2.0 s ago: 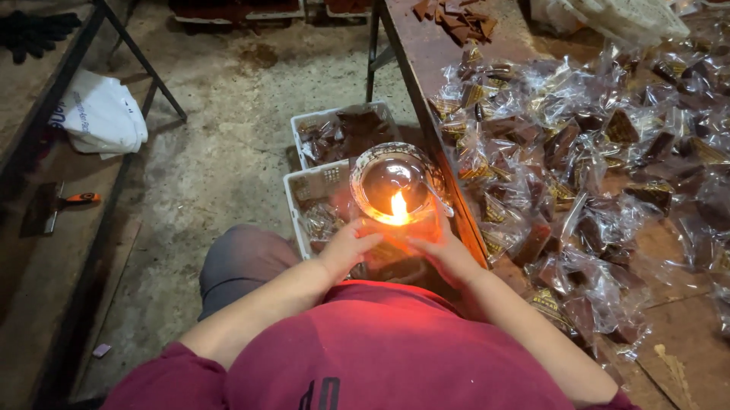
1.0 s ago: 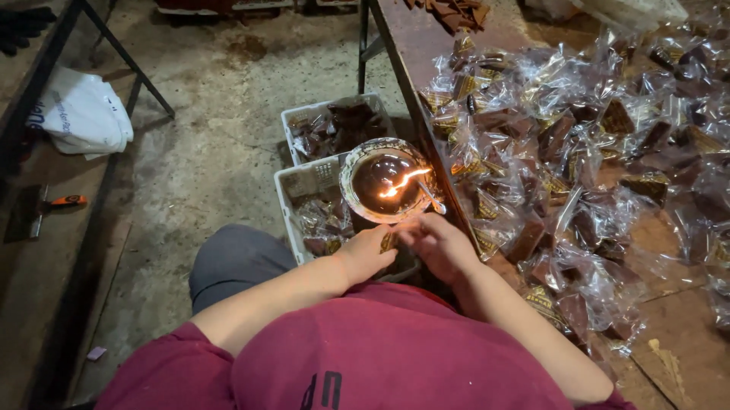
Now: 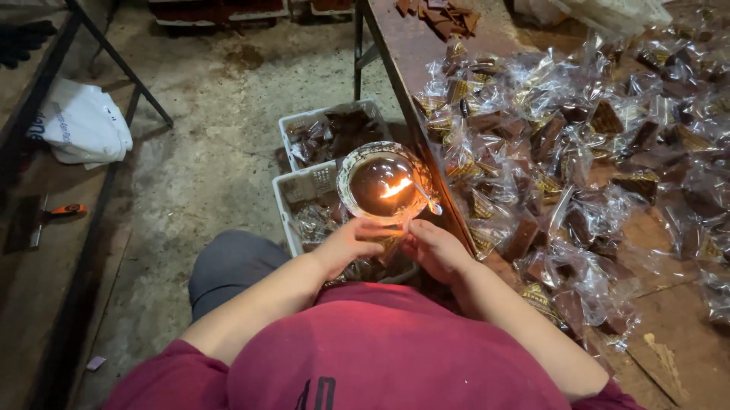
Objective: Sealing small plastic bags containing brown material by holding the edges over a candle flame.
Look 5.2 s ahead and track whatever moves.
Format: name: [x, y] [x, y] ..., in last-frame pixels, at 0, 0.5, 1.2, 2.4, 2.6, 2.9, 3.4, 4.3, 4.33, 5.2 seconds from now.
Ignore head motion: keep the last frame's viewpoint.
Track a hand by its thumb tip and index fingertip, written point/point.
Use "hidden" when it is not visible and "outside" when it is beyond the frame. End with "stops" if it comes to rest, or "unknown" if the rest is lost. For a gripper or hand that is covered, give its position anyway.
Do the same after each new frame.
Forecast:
clear bag of brown pieces: [388, 239] [360, 248] hidden hidden hidden hidden hidden hidden hidden hidden
clear bag of brown pieces: [520, 237] [463, 231] [387, 223] [388, 238] [379, 233] [381, 232] [379, 242] hidden hidden hidden
clear bag of brown pieces: [481, 240] [481, 240] [481, 240] [481, 240] [481, 240] [481, 240] [481, 240] [477, 201] [466, 204] [373, 241]
left hand: [384, 249]/[381, 225] [360, 235]/[341, 227] [385, 243]/[377, 218] [399, 261]/[389, 241] [391, 235]/[390, 238] [391, 233]/[394, 241] [385, 247]/[380, 228] [375, 244]/[372, 226] [378, 247]/[372, 223] [368, 229]/[364, 229]
right hand: [409, 220]/[407, 228] [450, 206]/[458, 193] [410, 220]/[408, 225] [434, 199]/[427, 209] [435, 200]/[425, 199] [405, 216]/[397, 216] [384, 247]/[396, 266] [457, 195]/[473, 194] [440, 201]/[454, 195] [394, 228]/[393, 230]

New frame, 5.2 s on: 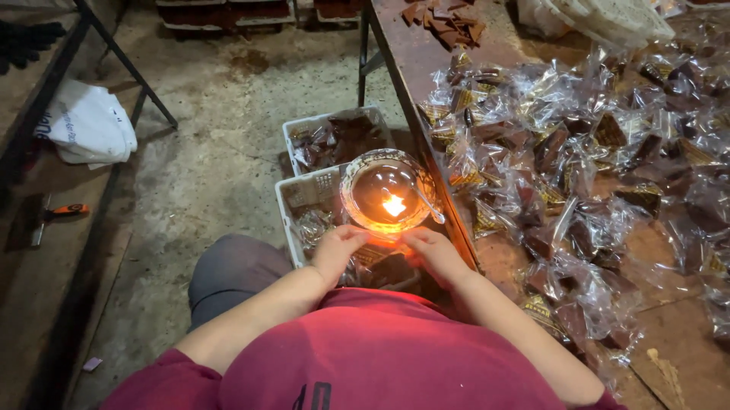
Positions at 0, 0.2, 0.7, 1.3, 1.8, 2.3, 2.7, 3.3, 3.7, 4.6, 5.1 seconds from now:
clear bag of brown pieces: [488, 216] [488, 216] [488, 216] [488, 216] [487, 212] [410, 237] [387, 259] [386, 244] [378, 231] [368, 263] hidden
left hand: [374, 235]/[369, 234] [407, 281]/[398, 249] [390, 234]/[394, 240] [380, 238]/[373, 217] [359, 245]/[336, 240] [379, 243]/[385, 234] [383, 250]/[378, 250] [396, 267]/[383, 248] [387, 237]/[387, 243] [376, 247]/[369, 236] [369, 249]/[366, 240]
right hand: [400, 234]/[398, 236] [398, 234]/[396, 237] [433, 209]/[430, 213] [395, 239]/[396, 244] [473, 219]/[478, 210] [403, 249]/[402, 222] [413, 238]/[405, 223] [423, 218]/[423, 223] [421, 220]/[417, 224] [438, 211]/[441, 208] [518, 197]/[517, 195]

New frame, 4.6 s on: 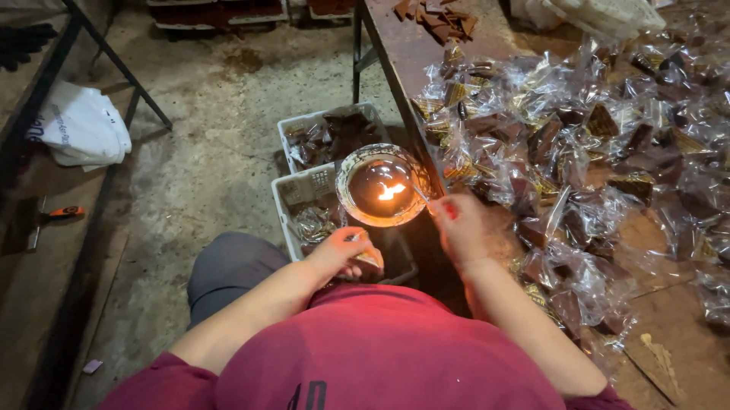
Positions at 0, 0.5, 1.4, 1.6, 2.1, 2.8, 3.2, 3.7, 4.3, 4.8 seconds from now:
clear bag of brown pieces: [521, 198] [521, 200] [371, 244] [376, 240] [375, 247] [377, 229] [387, 243] [383, 259] hidden hidden
clear bag of brown pieces: [490, 191] [490, 191] [490, 191] [490, 191] [490, 191] [490, 191] [490, 191] [490, 191] [476, 203] [380, 243]
left hand: [374, 242]/[367, 232] [367, 244]/[363, 235] [368, 233]/[364, 233] [359, 226]/[358, 225] [370, 233]/[367, 231] [383, 231]/[385, 240] [393, 250]/[393, 255] [388, 249]/[380, 225] [368, 245]/[361, 242] [379, 251]/[374, 228]
right hand: [435, 204]/[438, 201] [514, 189]/[513, 187] [374, 248]/[378, 243] [391, 227]/[392, 232] [388, 245]/[395, 245] [430, 209]/[430, 217] [398, 223]/[395, 223] [390, 245]/[397, 244] [465, 210]/[485, 208] [388, 245]/[395, 244]

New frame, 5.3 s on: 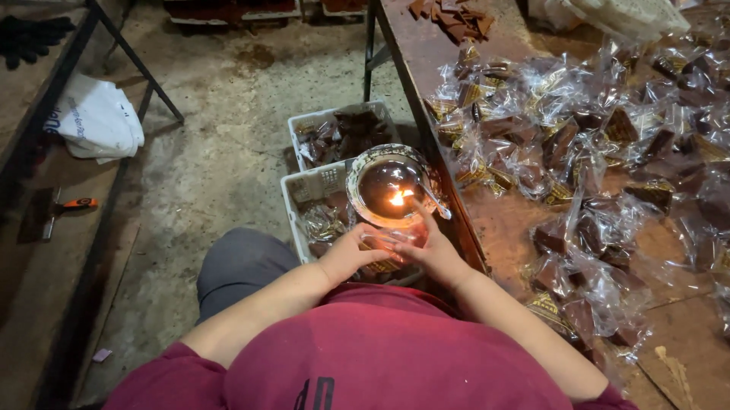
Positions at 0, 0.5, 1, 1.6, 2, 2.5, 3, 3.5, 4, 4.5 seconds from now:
clear bag of brown pieces: [387, 253] [384, 247] [382, 231] [398, 240] [382, 248] hidden hidden hidden hidden hidden
clear bag of brown pieces: [549, 236] [549, 236] [549, 236] [549, 236] [549, 236] [538, 216] [529, 197] [380, 233] [372, 247] [371, 239]
left hand: [387, 253]/[379, 233] [378, 238]/[376, 223] [393, 238]/[391, 241] [403, 259]/[401, 246] [390, 254]/[380, 215] [358, 239]/[336, 226] [371, 239]/[373, 234] [368, 240]/[360, 221] stops
right hand: [395, 250]/[414, 201] [397, 234]/[404, 249] [438, 208]/[435, 213] [412, 221]/[407, 225] [384, 261]/[394, 266] [538, 207]/[580, 188] [543, 184]/[536, 187] [434, 214]/[423, 226] [387, 252]/[392, 253] [399, 230]/[404, 235]

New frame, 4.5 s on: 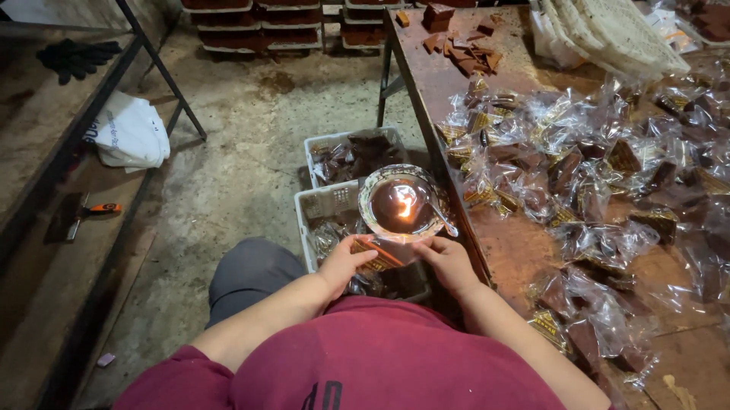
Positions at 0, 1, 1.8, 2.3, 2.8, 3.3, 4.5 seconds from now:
clear bag of brown pieces: [382, 253] [395, 257] [399, 245] [405, 260] [382, 274] hidden hidden
clear bag of brown pieces: hidden hidden [478, 198] [478, 198] [478, 198] [475, 194] [390, 246]
left hand: [379, 254]/[373, 237] [384, 247]/[379, 235] [400, 256]/[399, 262] [407, 277]/[406, 269] [383, 253]/[381, 249] [381, 265]/[373, 256] [390, 269]/[382, 253]
right hand: [409, 246]/[414, 252] [412, 245]/[413, 253] [455, 221]/[449, 220] [419, 240]/[415, 248] [423, 236]/[423, 244] [457, 204]/[469, 189] [418, 243]/[422, 244]

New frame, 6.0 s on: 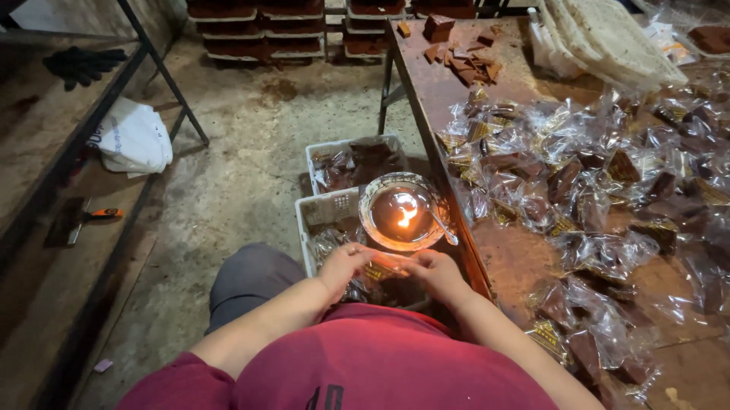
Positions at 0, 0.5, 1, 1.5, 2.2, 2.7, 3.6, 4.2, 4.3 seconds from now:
clear bag of brown pieces: [383, 266] [392, 267] [391, 256] [398, 254] [360, 262] hidden hidden hidden hidden
bunch of clear bags of brown pieces: [590, 336] [590, 336] [590, 336] [590, 336] [590, 336] [590, 336] [569, 304] [559, 265] [557, 266]
left hand: [377, 253]/[374, 256] [403, 286]/[390, 260] [398, 270]/[394, 272] [400, 270]/[398, 272] [349, 248]/[330, 243] [324, 260]/[319, 258] [328, 260]/[325, 261] [315, 263]/[306, 263] [309, 264]/[302, 264]
right hand: [401, 264]/[408, 264] [421, 231]/[417, 244] [454, 227]/[446, 227] [414, 240]/[407, 247] [398, 258]/[401, 272] [404, 254]/[408, 267] [545, 322]/[564, 298] [532, 266]/[558, 242] [532, 265]/[559, 241]

